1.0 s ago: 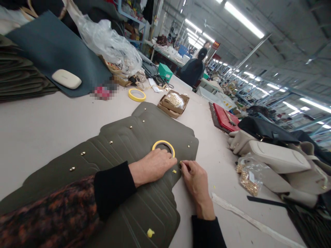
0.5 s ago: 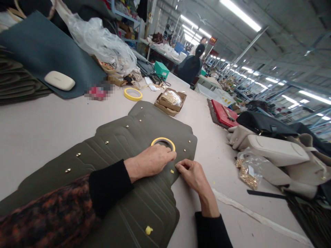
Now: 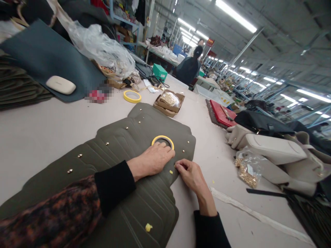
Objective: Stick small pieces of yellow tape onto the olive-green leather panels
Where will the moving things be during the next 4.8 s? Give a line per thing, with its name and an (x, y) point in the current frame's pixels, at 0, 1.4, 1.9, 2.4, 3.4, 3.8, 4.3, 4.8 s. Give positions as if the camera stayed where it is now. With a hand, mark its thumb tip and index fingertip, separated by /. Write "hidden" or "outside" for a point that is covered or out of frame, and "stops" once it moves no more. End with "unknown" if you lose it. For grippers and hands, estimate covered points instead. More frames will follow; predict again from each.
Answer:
left hand: (167, 157)/(169, 159) (172, 161)/(181, 150) unknown
right hand: (178, 165)/(175, 168) (180, 162)/(176, 157) (180, 161)/(174, 157) (179, 157)/(178, 159) (180, 159)/(179, 164) (181, 158)/(184, 154) (180, 159)/(178, 161) (183, 161)/(179, 159)

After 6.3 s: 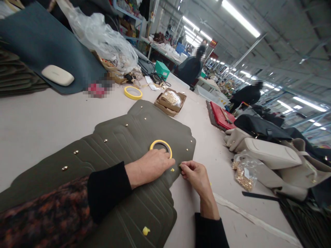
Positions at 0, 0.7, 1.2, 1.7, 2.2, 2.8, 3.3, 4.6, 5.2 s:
yellow tape roll: (161, 149) (161, 150) (162, 150) (167, 152) (168, 151) (164, 148) (161, 146) (171, 150) (171, 150)
left hand: (167, 165)/(167, 167) (167, 164)/(167, 167) (170, 165)/(168, 166) (175, 164)/(184, 157) (174, 165)/(179, 161) (173, 162)/(172, 164) (166, 160)/(167, 163) (180, 160)/(190, 151) (180, 159)/(178, 161)
right hand: (181, 164)/(181, 167) (183, 167)/(181, 169) (183, 166)/(179, 170) (187, 164)/(183, 162) (181, 166)/(176, 167) (190, 160)/(189, 162) (185, 161)/(183, 162) (188, 162)/(185, 159) (186, 163)/(183, 162)

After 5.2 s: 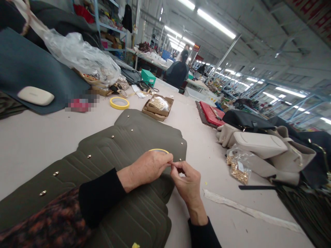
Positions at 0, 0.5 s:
right hand: (175, 167)/(172, 166) (182, 160)/(182, 162)

